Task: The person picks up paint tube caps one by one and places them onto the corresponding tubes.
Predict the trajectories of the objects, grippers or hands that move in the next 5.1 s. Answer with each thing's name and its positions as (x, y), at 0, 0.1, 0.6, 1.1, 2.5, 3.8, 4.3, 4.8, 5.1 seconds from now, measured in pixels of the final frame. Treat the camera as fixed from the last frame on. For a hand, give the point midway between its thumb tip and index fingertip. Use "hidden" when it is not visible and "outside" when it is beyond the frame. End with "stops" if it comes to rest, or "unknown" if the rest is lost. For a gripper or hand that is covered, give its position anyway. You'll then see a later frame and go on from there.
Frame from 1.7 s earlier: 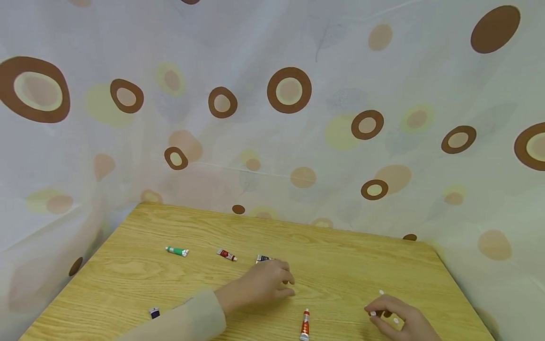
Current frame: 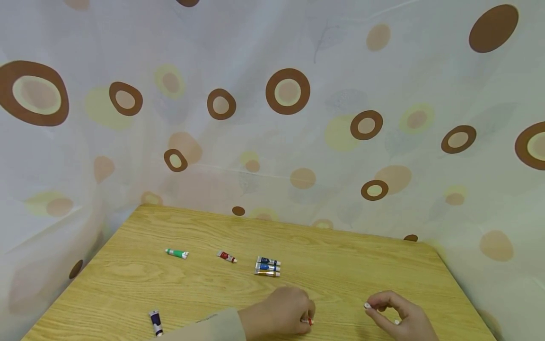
orange-red paint tube: (307, 322) (306, 323) (303, 317) (297, 299) (280, 285) stops
small white tube cap: (367, 306) (366, 305) (361, 300) (355, 297) (308, 288) (297, 285) stops
left hand: (313, 318) (312, 319) (309, 315) (309, 299) (295, 283) stops
right hand: (368, 299) (368, 299) (361, 294) (355, 290) (312, 285) (300, 282) stops

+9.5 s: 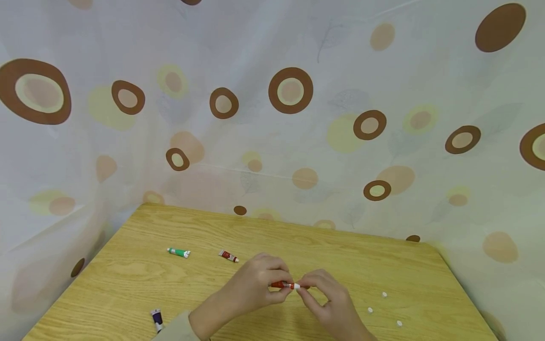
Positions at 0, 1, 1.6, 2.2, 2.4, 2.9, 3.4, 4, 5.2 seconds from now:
orange-red paint tube: (280, 284) (275, 280) (272, 275) (270, 274) (269, 273) (267, 274) (267, 275) stops
small white tube cap: (297, 286) (291, 282) (286, 278) (284, 277) (283, 276) (279, 278) stops
left hand: (296, 282) (290, 277) (287, 273) (285, 272) (284, 273) stops
right hand: (302, 284) (305, 281) (318, 282) (341, 277) (346, 278) (357, 285) (364, 294) (366, 307) (366, 310)

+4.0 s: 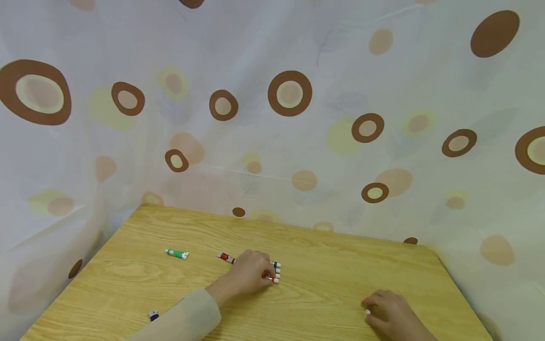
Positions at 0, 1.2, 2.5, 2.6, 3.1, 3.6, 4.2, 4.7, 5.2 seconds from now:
dark red paint tube: (226, 257) (226, 257) hidden hidden (228, 257) (228, 259) (235, 255) (243, 254) (259, 261)
small white tube cap: (368, 312) (366, 312) (361, 297) (360, 298) (360, 293) (359, 292) (358, 287) (345, 281) (329, 278)
left hand: (280, 277) (280, 278) (254, 256) (250, 255) (240, 257) (239, 258) (245, 254) (255, 254) (272, 261)
right hand: (364, 308) (364, 311) (358, 293) (357, 292) (357, 287) (358, 287) (358, 282) (344, 275) (331, 274)

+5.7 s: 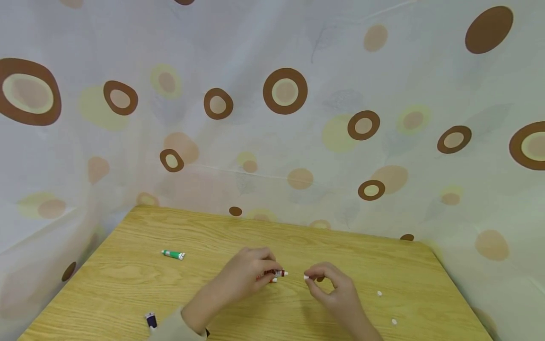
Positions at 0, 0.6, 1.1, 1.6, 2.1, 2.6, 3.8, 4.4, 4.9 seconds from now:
dark red paint tube: (276, 273) (283, 277) stops
small white tube cap: (306, 277) (295, 276) (297, 276) (298, 277) (296, 278) stops
right hand: (311, 274) (301, 274) (302, 273) (302, 275) (301, 273) (303, 278) stops

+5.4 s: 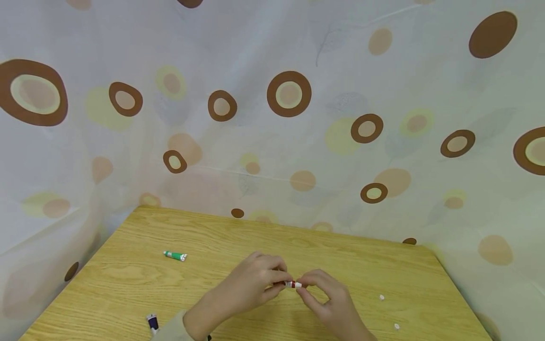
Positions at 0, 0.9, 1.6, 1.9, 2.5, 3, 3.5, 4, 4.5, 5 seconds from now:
dark red paint tube: (286, 283) (287, 284) (286, 285) (287, 285) (287, 285) (289, 282) (279, 281) (272, 280) (267, 280) (266, 281)
small white tube cap: (298, 285) (299, 286) (299, 287) (300, 286) (299, 286) (300, 283) (292, 283) (285, 282) (279, 282) (277, 283)
left hand: (294, 282) (294, 282) (294, 282) (294, 283) (294, 283) (296, 279) (289, 279) (284, 277) (280, 278) (279, 278)
right hand: (302, 284) (303, 285) (304, 284) (304, 285) (304, 285) (304, 282) (305, 283) (320, 286) (343, 291) (374, 303)

